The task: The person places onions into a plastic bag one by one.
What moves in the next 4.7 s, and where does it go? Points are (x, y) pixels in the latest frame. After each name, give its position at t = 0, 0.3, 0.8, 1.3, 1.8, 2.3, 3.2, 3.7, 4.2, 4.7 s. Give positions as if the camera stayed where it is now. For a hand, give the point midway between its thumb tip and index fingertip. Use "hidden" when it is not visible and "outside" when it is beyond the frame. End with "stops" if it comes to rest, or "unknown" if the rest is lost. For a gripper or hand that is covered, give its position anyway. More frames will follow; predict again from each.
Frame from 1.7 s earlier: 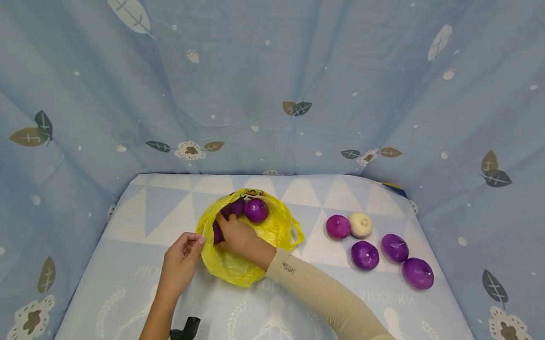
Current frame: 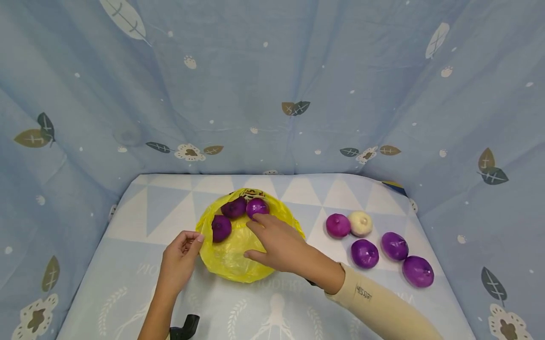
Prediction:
right hand: (244, 240) (256, 242) (295, 243) (340, 240) (366, 243) (374, 249) (403, 256) (412, 261) (415, 265) unknown

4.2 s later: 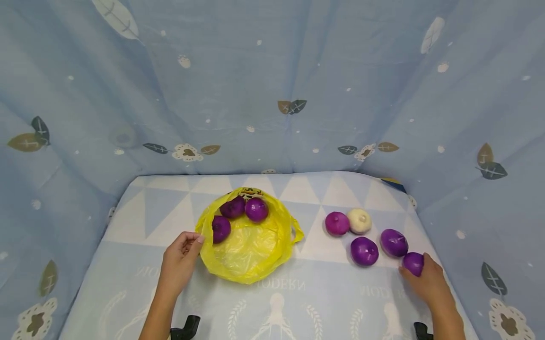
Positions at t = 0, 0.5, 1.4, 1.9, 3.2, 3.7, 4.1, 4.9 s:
large purple onion: (414, 264) (413, 265) (411, 265) (409, 268) (355, 242) (324, 233) (307, 227) (264, 225)

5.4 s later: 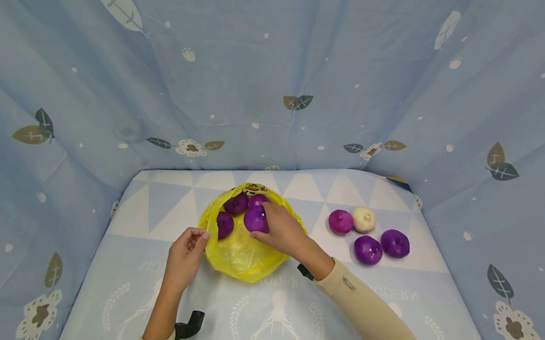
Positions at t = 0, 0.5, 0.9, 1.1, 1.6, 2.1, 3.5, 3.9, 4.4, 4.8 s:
large purple onion: (257, 221) (248, 224) stops
right hand: (253, 219) (245, 225) (244, 227) (243, 226) (243, 225) (244, 225) (319, 227) (351, 229) (361, 237) (362, 240)

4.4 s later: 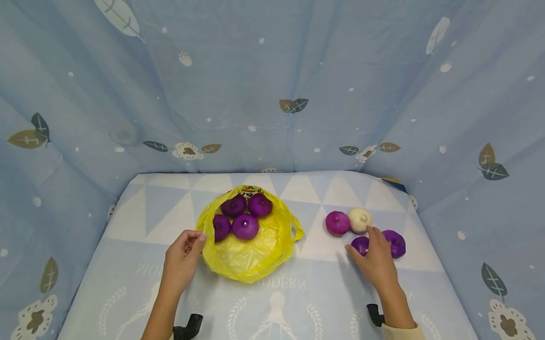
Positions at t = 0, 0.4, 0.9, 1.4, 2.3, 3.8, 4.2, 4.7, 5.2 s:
purple onion: (362, 247) (362, 248) (361, 249) (361, 250) (358, 251) (296, 227) (273, 224) (271, 226) (268, 225)
right hand: (357, 238) (359, 241) (358, 246) (357, 249) (355, 248) (291, 226) (267, 224) stops

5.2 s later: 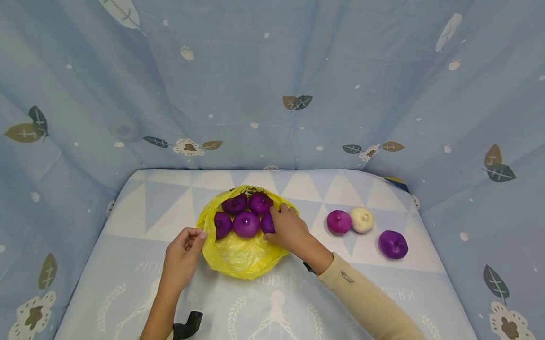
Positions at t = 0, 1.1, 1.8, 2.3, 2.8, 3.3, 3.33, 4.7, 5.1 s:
right hand: (265, 225) (263, 223) (262, 222) (276, 223) (316, 224) (360, 225) (363, 225) (390, 242) (390, 242)

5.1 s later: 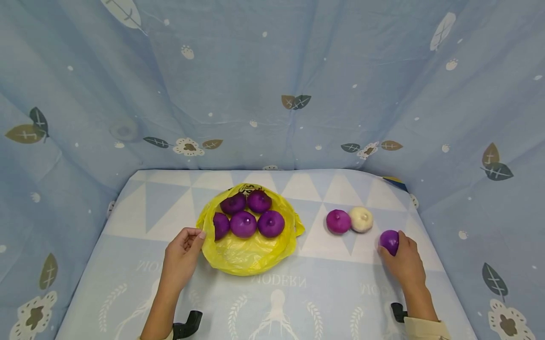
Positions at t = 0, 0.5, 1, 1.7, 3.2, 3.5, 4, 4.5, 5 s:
purple onion: (390, 242) (390, 243) (389, 242) (381, 235) (297, 220) (279, 227) (269, 240) (265, 245) (265, 246)
right hand: (389, 241) (390, 242) (388, 242) (379, 234) (294, 221) (275, 229) (265, 240) (261, 246) (261, 247)

